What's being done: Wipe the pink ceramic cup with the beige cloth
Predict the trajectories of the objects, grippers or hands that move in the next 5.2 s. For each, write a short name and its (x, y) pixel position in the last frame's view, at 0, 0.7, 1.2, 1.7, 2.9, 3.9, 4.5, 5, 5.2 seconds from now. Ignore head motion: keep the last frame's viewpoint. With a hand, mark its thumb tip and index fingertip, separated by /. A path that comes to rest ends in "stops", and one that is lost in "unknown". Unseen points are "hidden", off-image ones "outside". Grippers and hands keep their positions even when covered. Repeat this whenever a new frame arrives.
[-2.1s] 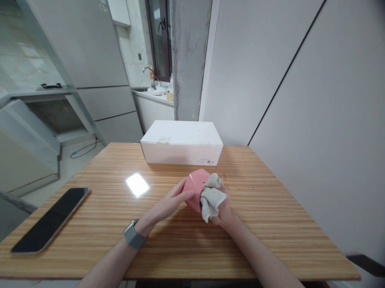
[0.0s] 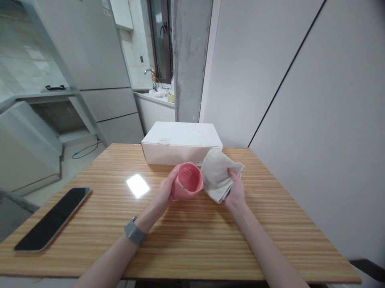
pink ceramic cup: (188, 182) (192, 197) (191, 187) (190, 190) (193, 187) (190, 182) (187, 188) (195, 186) (193, 184)
beige cloth: (219, 174) (202, 177) (203, 178) (204, 178) (206, 174) (207, 174) (200, 175) (211, 172) (207, 167)
left hand: (178, 170)/(185, 170) (181, 174)/(191, 179) (184, 175)/(194, 175) (184, 174)/(190, 176) (184, 175)/(194, 175) (187, 176)/(192, 168) (178, 171)/(186, 171) (188, 180)/(187, 174) (191, 183)/(182, 172)
right hand: (225, 169)/(221, 166) (205, 176)/(198, 176) unknown

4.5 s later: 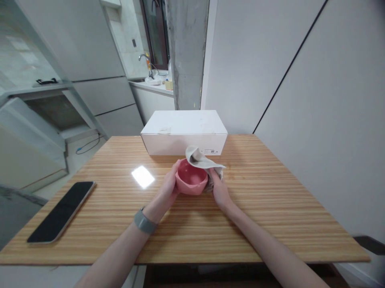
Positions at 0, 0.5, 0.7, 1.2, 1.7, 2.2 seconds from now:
pink ceramic cup: (192, 178) (200, 175) (198, 172) (196, 167) stops
beige cloth: (205, 163) (216, 160) (211, 155) (202, 191) (211, 182) (210, 186)
left hand: (181, 160)/(189, 160) (193, 169)/(191, 163) (196, 172)/(185, 162) (196, 174)/(188, 152) (205, 184)/(188, 150) (203, 186)/(184, 152)
right hand: (210, 165)/(204, 160) (220, 160)/(212, 155) (214, 160)/(209, 155) (206, 164)/(195, 165) (210, 164)/(202, 160) (208, 167)/(200, 164)

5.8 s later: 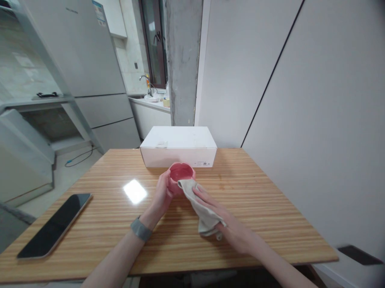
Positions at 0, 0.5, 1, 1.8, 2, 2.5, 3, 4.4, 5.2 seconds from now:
pink ceramic cup: (181, 177) (185, 182) (208, 179) (233, 176) stops
beige cloth: (202, 210) (246, 224) (255, 219) stops
left hand: (171, 170)/(179, 166) (175, 172)/(182, 167) (211, 182)/(201, 170) (240, 185)/(225, 168) (238, 185)/(225, 169) (211, 194)/(214, 181) (183, 223)/(182, 231) stops
right hand: (208, 217)/(195, 200) (247, 203)/(237, 209) (258, 205)/(256, 190) (257, 202)/(257, 187) (257, 199)/(257, 186) (218, 212)/(212, 209) (194, 224)/(193, 233) stops

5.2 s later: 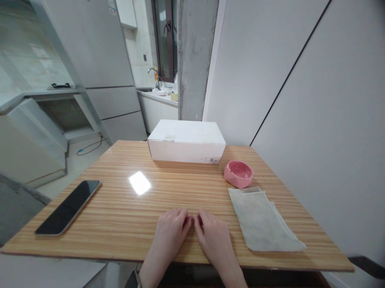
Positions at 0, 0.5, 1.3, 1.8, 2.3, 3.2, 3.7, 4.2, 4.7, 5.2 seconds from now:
pink ceramic cup: (239, 174) (239, 174) (239, 174) (242, 175) (187, 169) (152, 167) stops
beige cloth: (262, 219) (262, 219) (262, 219) (262, 219) (262, 219) (264, 220) (240, 226) (160, 221) (151, 218) (122, 219)
left hand: (187, 217)/(186, 224) (187, 216)/(186, 224) (236, 195)/(232, 178) (250, 186)/(240, 167) (190, 177)/(181, 156) (163, 172)/(146, 155) (222, 223)/(220, 203) (143, 221)/(145, 207) (148, 223)/(150, 204) (131, 229)/(138, 206)
right hand: (198, 217)/(198, 225) (198, 217)/(198, 225) (200, 219)/(200, 228) (201, 220)/(198, 225) (198, 216)/(198, 228) (243, 246)/(249, 239) (231, 252)/(225, 244) (226, 256)/(222, 249) (229, 250)/(225, 243) (229, 242)/(225, 236)

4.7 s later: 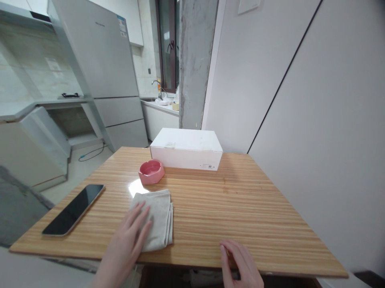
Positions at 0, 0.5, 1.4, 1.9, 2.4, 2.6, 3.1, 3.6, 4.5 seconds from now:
pink ceramic cup: (152, 172) (152, 172) (152, 172) (152, 172) (152, 172) (152, 172) (152, 172) (152, 172) (227, 186)
beige cloth: (151, 220) (125, 220) stops
left hand: (148, 226)/(151, 207) (132, 231)/(139, 209) (183, 224)/(183, 232) (184, 225)/(183, 233) (184, 225)/(183, 233) (184, 225)/(184, 233) (187, 231)/(188, 240) (154, 171)/(140, 156) (233, 195)/(221, 171)
right hand: (224, 253)/(221, 246) (224, 245)/(221, 238) (197, 225)/(199, 232) (198, 226)/(199, 236) (198, 225)/(199, 235) (198, 225)/(200, 235) (199, 225)/(199, 236) (199, 224)/(199, 234) (201, 227)/(200, 233)

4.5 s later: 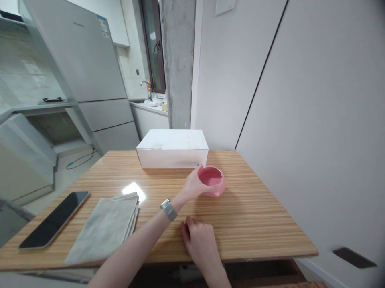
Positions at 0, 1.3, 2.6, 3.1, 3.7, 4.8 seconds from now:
pink ceramic cup: (211, 182) (223, 179) (176, 176) (176, 176) (176, 176) (179, 178)
beige cloth: (108, 227) (108, 227) (108, 227) (109, 242) (179, 227) (194, 169)
left hand: (217, 190)/(206, 168) (231, 186)/(219, 168) (152, 237)/(148, 193) (115, 271)/(125, 245) (193, 262)/(198, 236) (184, 188)/(173, 164)
right hand: (187, 223)/(186, 229) (188, 225)/(186, 228) (186, 223)/(185, 232) (183, 221)/(186, 234) (202, 212)/(180, 219) (192, 167)/(191, 164)

